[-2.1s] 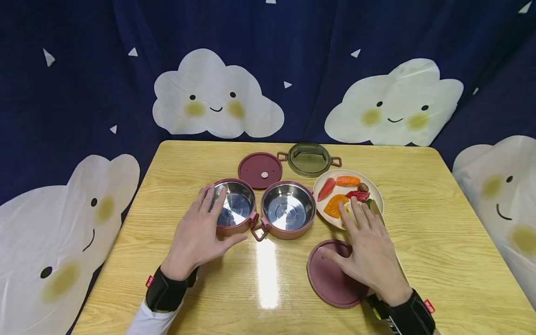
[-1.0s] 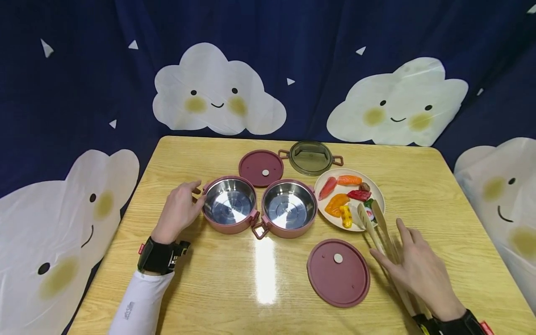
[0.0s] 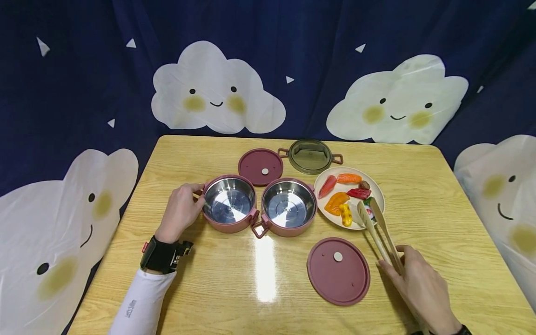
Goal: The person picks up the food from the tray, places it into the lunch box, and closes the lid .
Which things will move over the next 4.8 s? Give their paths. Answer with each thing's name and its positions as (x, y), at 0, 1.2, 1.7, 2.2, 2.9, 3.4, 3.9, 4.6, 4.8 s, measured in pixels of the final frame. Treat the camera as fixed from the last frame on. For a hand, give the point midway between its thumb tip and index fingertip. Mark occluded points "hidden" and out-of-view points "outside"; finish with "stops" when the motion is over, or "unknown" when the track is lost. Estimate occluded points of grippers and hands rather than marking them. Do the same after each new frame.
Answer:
cream tongs: (392, 259) (402, 224) (409, 206) (405, 186) (397, 173) (393, 170) (392, 170) (395, 167) (395, 163)
right hand: (390, 256) (404, 228) (410, 207) (406, 188) (401, 176) (395, 175) (394, 176) (398, 170) (397, 165)

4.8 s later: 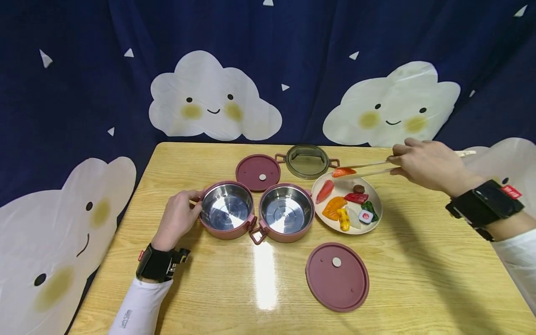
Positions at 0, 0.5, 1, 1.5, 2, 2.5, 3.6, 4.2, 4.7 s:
cream tongs: (390, 167) (377, 161) (352, 163) (325, 165) (296, 168) (268, 180) (248, 187) (245, 187) (253, 184)
orange salmon sushi toy: (344, 172) (329, 169) (303, 171) (278, 174) (252, 182) (229, 194) (221, 203) stops
right hand: (393, 168) (379, 164) (355, 165) (328, 167) (302, 172) (274, 178) (258, 184) (255, 184) (263, 184)

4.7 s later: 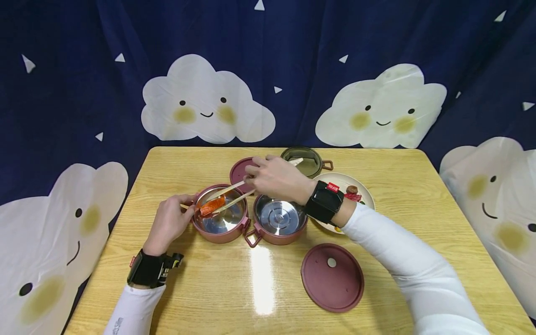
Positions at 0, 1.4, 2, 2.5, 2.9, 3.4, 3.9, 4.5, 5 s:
cream tongs: (246, 186) (346, 160) (365, 167) (364, 167) (359, 169) (356, 170) (354, 171) (356, 171) (360, 169)
right hand: (256, 186) (348, 163) (365, 167) (366, 167) (364, 168) (359, 170) (357, 172) (361, 172) (363, 171)

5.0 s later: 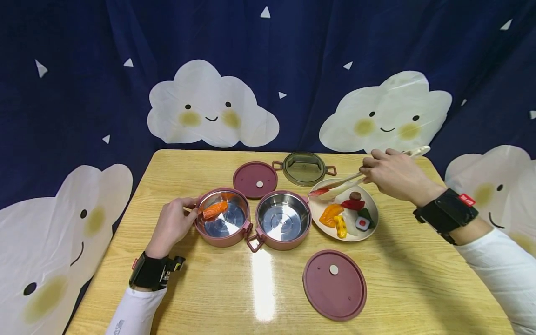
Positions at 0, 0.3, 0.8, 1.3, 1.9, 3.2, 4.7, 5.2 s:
cream tongs: (363, 175) (366, 173) (359, 165) (339, 164) (301, 165) (247, 199) (257, 190) (293, 176)
pinkish-red tuna sushi toy: (320, 192) (320, 186) (311, 177) (288, 180) (252, 184) (218, 220) stops
right hand: (367, 177) (367, 174) (361, 164) (345, 161) (305, 162) (255, 194) (263, 186) (297, 176)

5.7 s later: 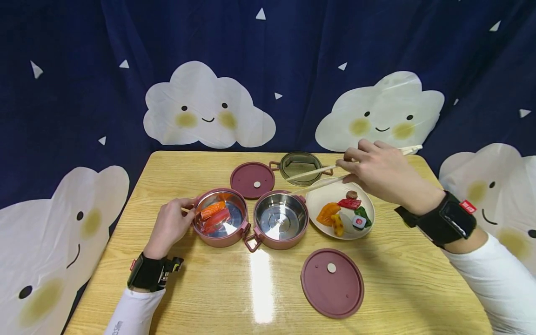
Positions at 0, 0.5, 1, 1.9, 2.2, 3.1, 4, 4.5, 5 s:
cream tongs: (342, 171) (368, 175) (387, 180) (401, 190) (400, 189) (398, 189) (398, 190) (390, 190) (388, 190)
right hand: (344, 172) (368, 177) (387, 183) (400, 196) (398, 196) (398, 196) (398, 195) (393, 193) (391, 193)

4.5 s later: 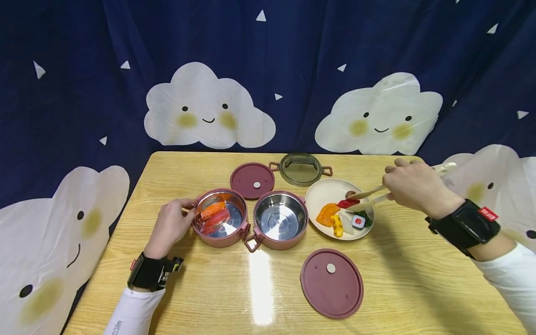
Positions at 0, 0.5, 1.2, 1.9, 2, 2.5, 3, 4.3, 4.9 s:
cream tongs: (389, 191) (388, 190) (392, 182) (358, 174) (352, 173) (316, 175) (281, 185) (247, 204) (261, 195)
dark red toy food piece: (348, 203) (347, 201) (343, 191) (309, 186) (301, 186) (267, 191) (237, 204) (220, 228) (219, 229)
right hand: (392, 193) (391, 193) (394, 186) (361, 176) (356, 175) (320, 176) (287, 186) (258, 205) (268, 197)

